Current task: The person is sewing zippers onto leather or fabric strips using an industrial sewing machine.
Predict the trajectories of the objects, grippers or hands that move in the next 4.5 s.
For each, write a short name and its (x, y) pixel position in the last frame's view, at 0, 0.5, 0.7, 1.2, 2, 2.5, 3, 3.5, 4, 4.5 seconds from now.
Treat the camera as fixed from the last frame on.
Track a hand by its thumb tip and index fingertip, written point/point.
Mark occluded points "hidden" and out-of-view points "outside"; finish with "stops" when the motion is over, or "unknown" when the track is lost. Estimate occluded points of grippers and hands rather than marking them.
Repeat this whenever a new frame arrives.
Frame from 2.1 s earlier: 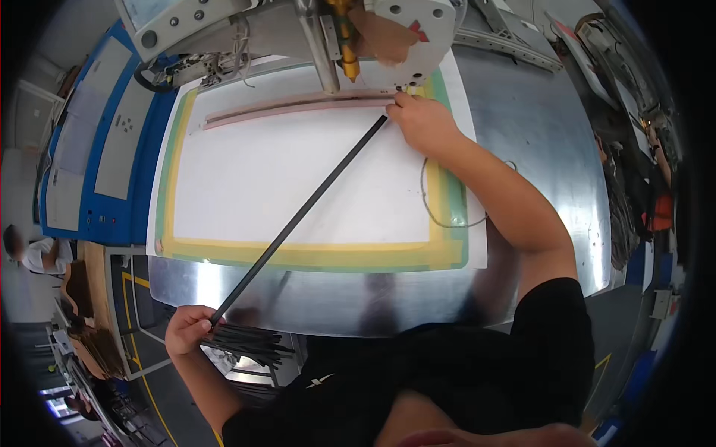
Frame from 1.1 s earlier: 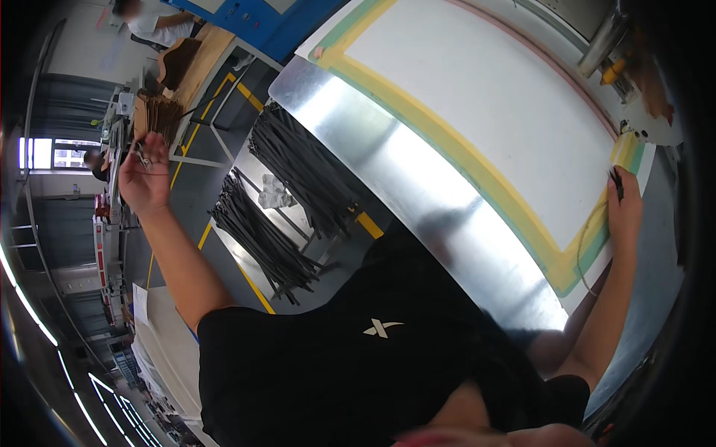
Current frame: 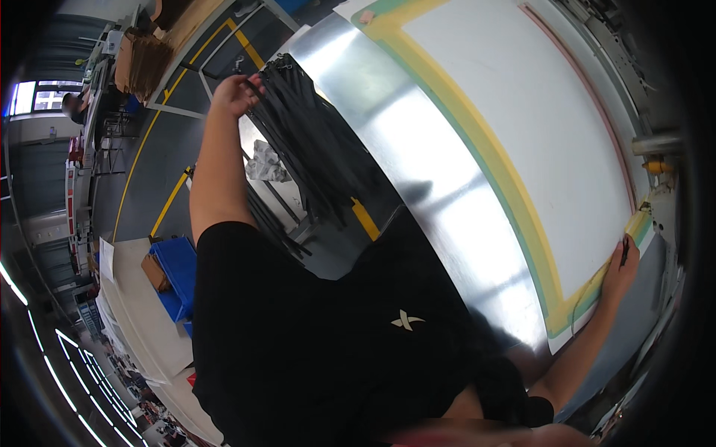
left hand: (238, 76)/(246, 75) (254, 85)/(255, 82) (250, 111)/(253, 111) (242, 177)/(238, 182) (296, 129)/(285, 137) (299, 137)/(295, 139) (307, 155)/(300, 149) (244, 213)/(237, 218) (243, 216)/(236, 221) (207, 180)/(212, 178)

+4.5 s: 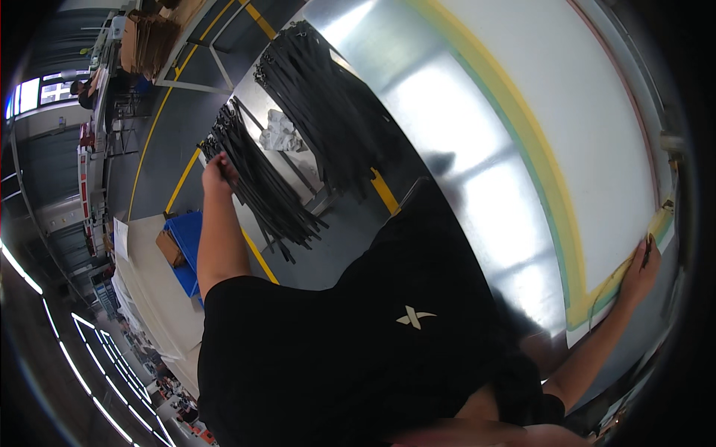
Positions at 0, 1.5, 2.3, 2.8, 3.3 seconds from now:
black strap with metal clasp: (244, 201) (588, 176) (657, 249) (660, 275) (652, 288)
thread snips with cord: (647, 253) (633, 302) (579, 348) stops
left hand: (219, 154)/(224, 152) outside/(527, 5) unknown
right hand: (645, 244)/(651, 236) (626, 308)/(640, 290) (638, 274)/(661, 270) (639, 313)/(648, 313) (656, 251)/(658, 243)

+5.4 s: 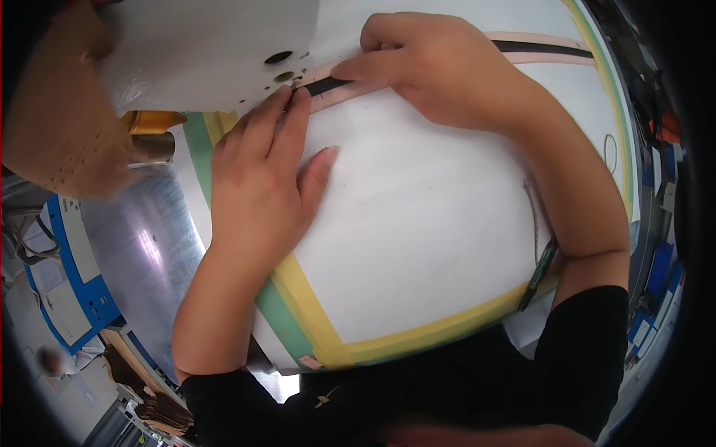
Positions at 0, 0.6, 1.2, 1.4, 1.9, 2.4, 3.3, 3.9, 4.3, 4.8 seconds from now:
left hand: (321, 153)/(302, 94) (318, 156)/(304, 97) (273, 142)/(303, 93) (278, 144)/(304, 94) (284, 147)/(301, 93) (287, 143)/(308, 89) (264, 143)/(293, 87) (268, 141)/(292, 89) (275, 144)/(299, 89) (311, 130)/(310, 82)
right hand: (388, 75)/(363, 76) (387, 77)/(356, 82) (390, 78)/(361, 82) (387, 80)/(361, 83) (375, 86)/(338, 86) (332, 73)/(345, 53) (551, 50)/(565, 31) (588, 60)/(602, 58) (597, 67)/(596, 56) (594, 65)/(592, 53)

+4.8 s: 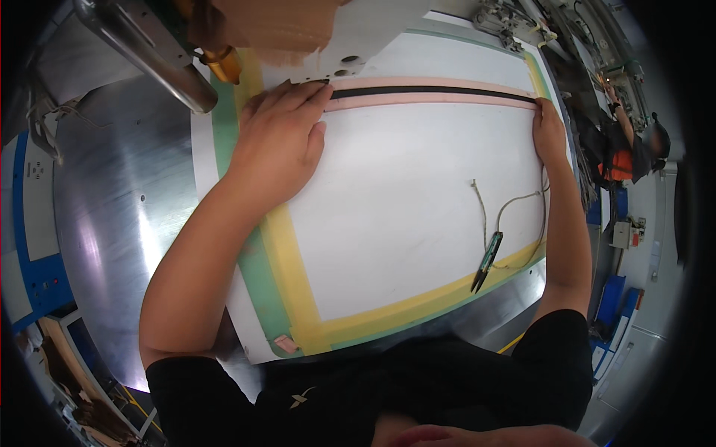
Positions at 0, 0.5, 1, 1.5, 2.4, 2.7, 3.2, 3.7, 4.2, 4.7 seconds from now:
left hand: (317, 127)/(325, 90) (323, 155)/(325, 122) (322, 148)/(320, 102) (306, 141)/(308, 101) (314, 149)/(312, 93) (321, 154)/(309, 96) (323, 147)/(310, 93) stops
right hand: (539, 109)/(539, 100) (375, 109)/(369, 96) (361, 108)/(356, 104) (360, 106)/(355, 101) (357, 108)/(349, 105) (359, 110)/(352, 109) (367, 106)/(347, 108) (370, 107)/(349, 108) (374, 108)/(355, 107) (372, 107)/(355, 107)

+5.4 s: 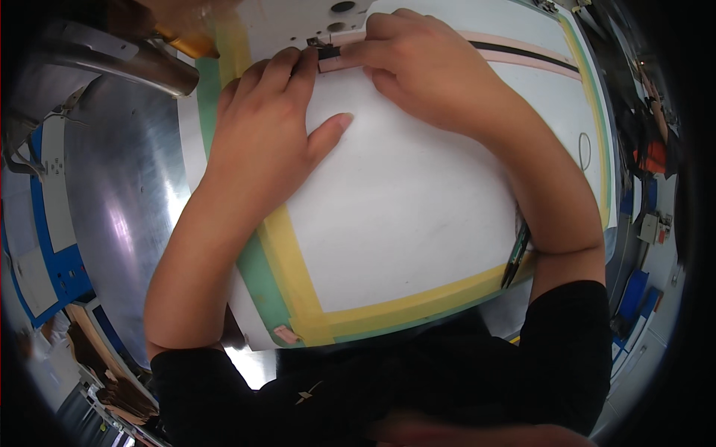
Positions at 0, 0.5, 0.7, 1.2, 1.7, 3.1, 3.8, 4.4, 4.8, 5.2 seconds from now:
left hand: (333, 117)/(310, 53) (344, 112)/(317, 53) (344, 107)/(317, 54) (382, 100)/(348, 49) (433, 91)/(395, 40) (521, 93)/(496, 45) (543, 96)/(521, 54) (553, 99)/(532, 60) (556, 101)/(538, 64) (555, 100)/(538, 64)
right hand: (382, 65)/(362, 63) (393, 69)/(377, 61) (418, 71)/(404, 57) (419, 71)/(406, 54) (505, 71)/(495, 53) (551, 78)/(542, 62) (551, 79)/(543, 61) (561, 81)/(553, 65) (561, 83)/(553, 72) (558, 85)/(549, 64)

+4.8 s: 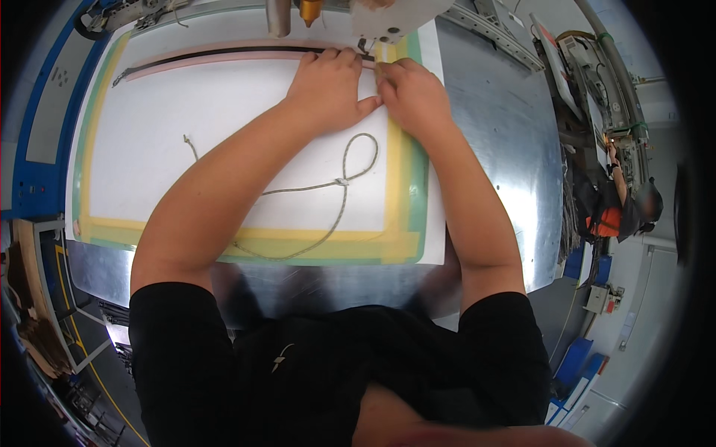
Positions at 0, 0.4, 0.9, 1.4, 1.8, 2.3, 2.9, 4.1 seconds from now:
black strap with metal clasp: (233, 50) (230, 50) (245, 50) (255, 47) (254, 49) (251, 50) (259, 47) (319, 47)
thread snips with cord: (206, 222) (206, 222) (206, 222) (230, 223) (300, 129) (390, 64) (431, 66) (454, 87)
left hand: (371, 101)/(352, 62) (368, 99)/(352, 63) (235, 80)/(224, 55) (244, 78)/(238, 51) (245, 76)/(238, 54) (249, 77)/(240, 59) (249, 77)/(241, 56) (210, 82)/(194, 55)
right hand: (384, 81)/(381, 72) (383, 84)/(369, 62) (402, 87)/(388, 66) (251, 222)/(242, 198) (312, 144)/(306, 126) (395, 76)/(395, 59) (426, 73)/(429, 73) (455, 95)/(443, 80)

